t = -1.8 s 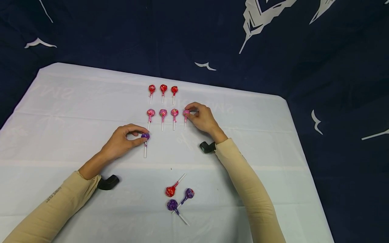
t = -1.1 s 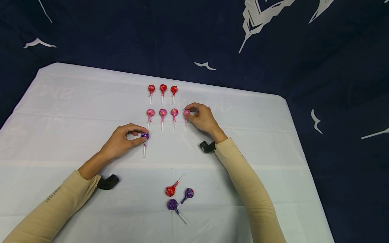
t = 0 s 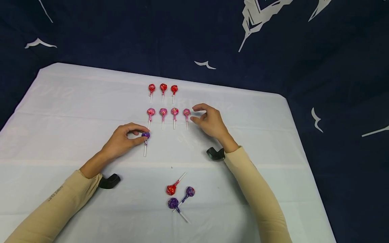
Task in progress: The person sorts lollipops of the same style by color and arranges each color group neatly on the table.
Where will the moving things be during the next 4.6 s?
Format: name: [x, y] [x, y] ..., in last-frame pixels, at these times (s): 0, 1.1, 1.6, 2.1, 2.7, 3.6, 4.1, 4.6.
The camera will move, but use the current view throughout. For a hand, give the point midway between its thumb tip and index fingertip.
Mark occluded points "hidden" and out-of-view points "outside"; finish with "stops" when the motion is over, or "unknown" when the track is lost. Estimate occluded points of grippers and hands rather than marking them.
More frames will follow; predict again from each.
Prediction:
red lollipop: [173, 188] [173, 188] [173, 188] [174, 188] [173, 189] [173, 178] [184, 122] [191, 96]
right hand: [196, 114] [187, 172] [177, 188] [176, 195] [174, 195] [174, 181] [186, 120] [193, 91]

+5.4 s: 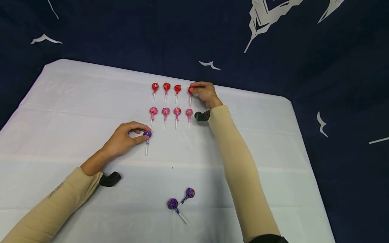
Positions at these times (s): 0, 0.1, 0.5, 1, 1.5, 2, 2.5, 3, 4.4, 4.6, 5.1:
purple lollipop: [174, 207] [174, 207] [174, 207] [174, 207] [174, 207] [174, 207] [174, 207] [174, 207] [176, 206] [176, 206] [169, 186]
right hand: [194, 88] [194, 88] [193, 87] [192, 87] [193, 88] [194, 86] [192, 96] [177, 172] [177, 211] [176, 211] [169, 186]

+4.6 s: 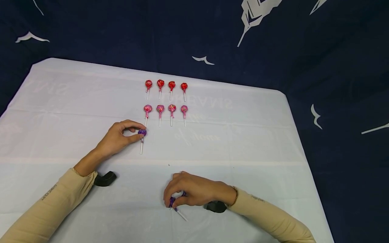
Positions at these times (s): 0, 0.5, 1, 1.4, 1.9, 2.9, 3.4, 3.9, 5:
purple lollipop: [173, 204] [166, 184] [160, 139] [160, 137] stops
right hand: [174, 209] [166, 184] [161, 138] [160, 133] [160, 133] [160, 132] [162, 135] [170, 174] [191, 193]

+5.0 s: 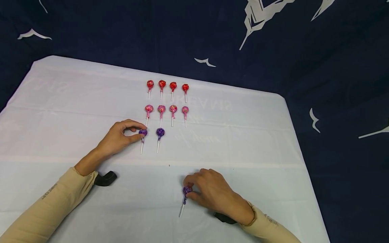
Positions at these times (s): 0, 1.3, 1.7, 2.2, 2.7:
purple lollipop: [186, 194] [184, 164] [179, 144] [173, 135] [174, 135]
right hand: [191, 194] [186, 161] [181, 143] [176, 132] [176, 132]

